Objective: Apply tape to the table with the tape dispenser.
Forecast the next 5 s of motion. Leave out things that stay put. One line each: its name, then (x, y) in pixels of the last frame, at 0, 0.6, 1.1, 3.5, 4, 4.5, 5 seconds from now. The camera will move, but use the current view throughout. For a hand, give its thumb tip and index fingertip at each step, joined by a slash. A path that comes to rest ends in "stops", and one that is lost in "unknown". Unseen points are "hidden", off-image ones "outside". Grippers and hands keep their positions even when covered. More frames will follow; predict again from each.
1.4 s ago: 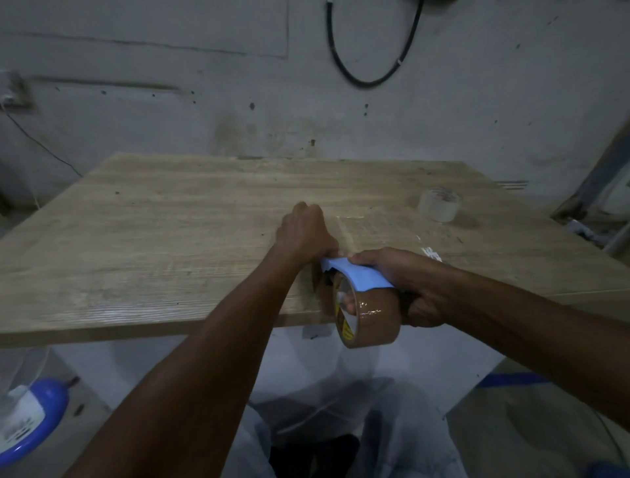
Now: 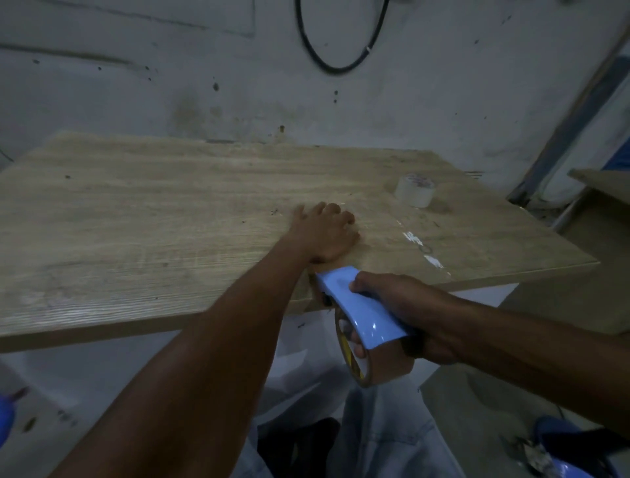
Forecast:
blue tape dispenser with brown tape roll: (369, 323) (371, 331) (377, 353) hidden (377, 356) (367, 389) (421, 375)
left hand: (360, 231)/(353, 218) (367, 243)/(362, 226) (374, 258)/(369, 235) (374, 259)/(365, 237) (375, 261)/(366, 239) (374, 259)/(365, 237) (380, 267)/(362, 233)
right hand: (348, 290)/(348, 312) (349, 288)/(353, 316) (352, 307)/(354, 339) unknown

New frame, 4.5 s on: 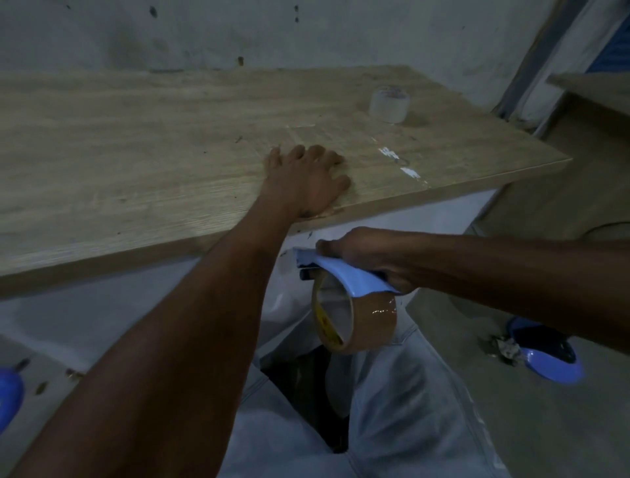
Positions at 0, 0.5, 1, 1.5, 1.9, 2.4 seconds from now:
blue tape dispenser with brown tape roll: (350, 296) (400, 273) (393, 159) (344, 131) (336, 114) (312, 106)
left hand: (349, 175)/(339, 155) (355, 181)/(334, 151) (336, 169)/(306, 143) (265, 142)/(245, 131) (260, 132)/(243, 136) (258, 131)/(235, 126)
right hand: (317, 241)/(325, 266) (361, 216)/(365, 244) (366, 119)/(374, 131) (329, 111)/(341, 108) (308, 106)/(303, 101) (314, 130)/(316, 114)

